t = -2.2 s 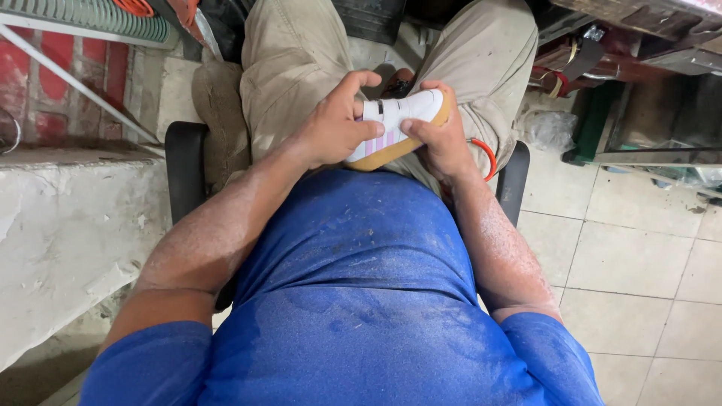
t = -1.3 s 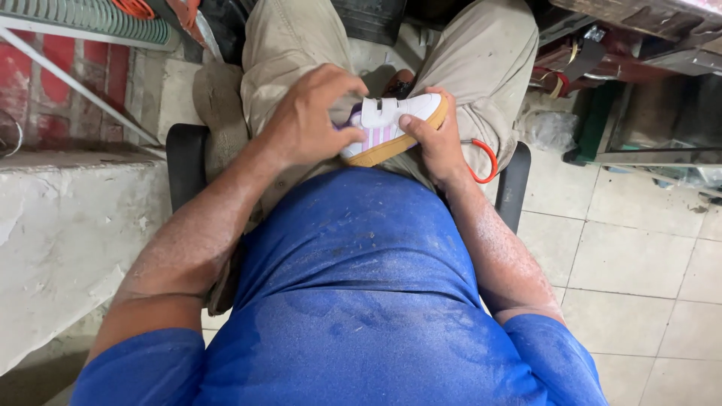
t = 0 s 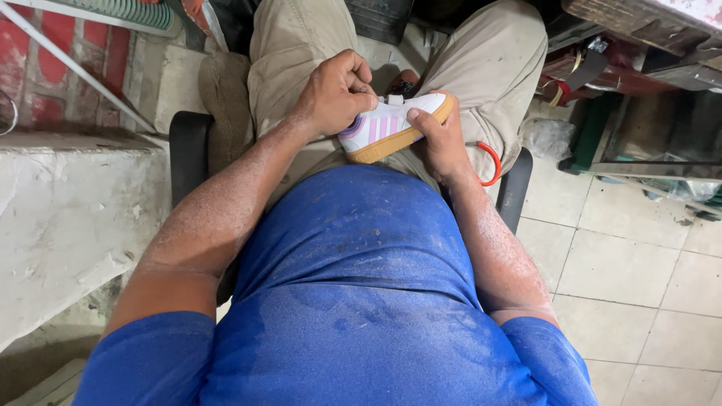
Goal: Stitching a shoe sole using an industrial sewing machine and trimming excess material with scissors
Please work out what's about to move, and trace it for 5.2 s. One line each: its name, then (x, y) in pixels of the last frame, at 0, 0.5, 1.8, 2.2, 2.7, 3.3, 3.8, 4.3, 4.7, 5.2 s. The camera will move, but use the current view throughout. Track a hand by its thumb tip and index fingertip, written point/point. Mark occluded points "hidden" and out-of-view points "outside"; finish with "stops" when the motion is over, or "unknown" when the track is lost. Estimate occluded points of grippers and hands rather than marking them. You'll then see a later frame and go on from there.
left hand: (370, 100)/(366, 84) (366, 103)/(365, 90) (400, 121)/(376, 92) (395, 123)/(378, 103) (381, 133)/(373, 111) (376, 125)/(361, 102) (376, 117)/(374, 72) (373, 104)/(375, 77) (372, 101)/(374, 81) (372, 104)/(373, 84)
right hand: (415, 114)/(431, 98) (415, 114)/(430, 96) (408, 122)/(432, 96) (407, 128)/(433, 99) (403, 132)/(429, 99) (410, 125)/(430, 96) (414, 114)/(429, 95) (408, 105)/(421, 101) stops

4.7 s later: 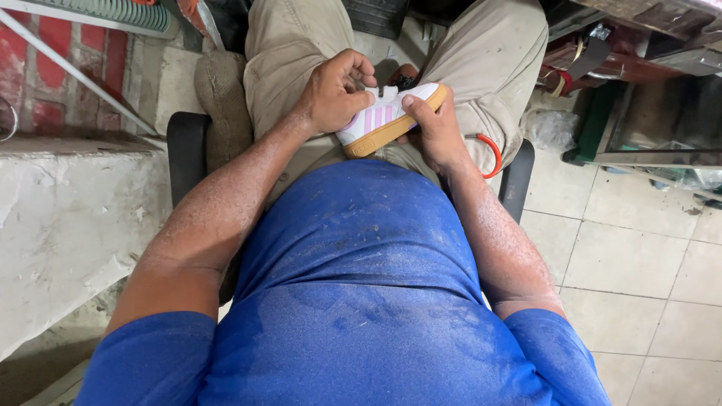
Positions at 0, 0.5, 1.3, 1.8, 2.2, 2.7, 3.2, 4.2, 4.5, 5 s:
small white sneaker with pink stripes and gum sole: (389, 117) (390, 118) (397, 99) (416, 85) (408, 93) (402, 121) (398, 142) (389, 162) stops
orange-handled scissors: (485, 153) (485, 153) (485, 153) (485, 153) (485, 153) (485, 153) (450, 154) (457, 153) (457, 153) (459, 165)
left hand: (369, 97)/(370, 77) (369, 100)/(370, 79) (364, 113)/(374, 75) (387, 99)/(387, 53) (397, 107)/(404, 70) (395, 132)/(415, 96) (379, 128)/(389, 88) (383, 137)/(407, 113) stops
right hand: (405, 99)/(411, 95) (405, 100)/(417, 95) (415, 129)/(434, 75) (424, 134)/(466, 92) (427, 139)/(459, 110) (468, 131)/(473, 121) (458, 180)/(464, 150) (453, 173)/(472, 146) (451, 173)/(468, 148) (460, 194)/(472, 159)

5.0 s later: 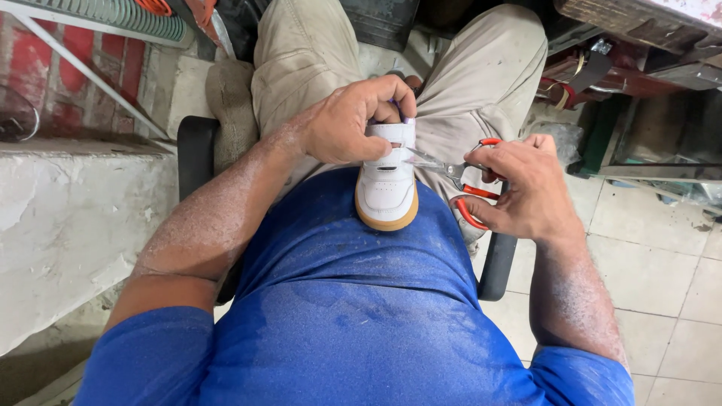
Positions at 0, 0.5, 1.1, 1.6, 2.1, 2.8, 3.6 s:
small white sneaker with pink stripes and gum sole: (388, 168) (389, 170) (389, 170) (389, 171) (378, 139) (304, 81) (401, 139)
orange-handled scissors: (457, 173) (452, 170) (451, 168) (450, 169) (489, 178) outside outside
left hand: (383, 147)/(409, 119) (383, 156)/(416, 126) (386, 156)/(417, 125) (385, 157)/(417, 126) (359, 131)/(368, 99) (288, 80)/(273, 57) (377, 121)/(381, 90)
right hand: (457, 199)/(468, 166) (454, 200)/(459, 160) (454, 192)/(461, 165) (452, 190)/(460, 163) (484, 178)/(490, 154) (675, 30)/outside (428, 210)/(424, 111)

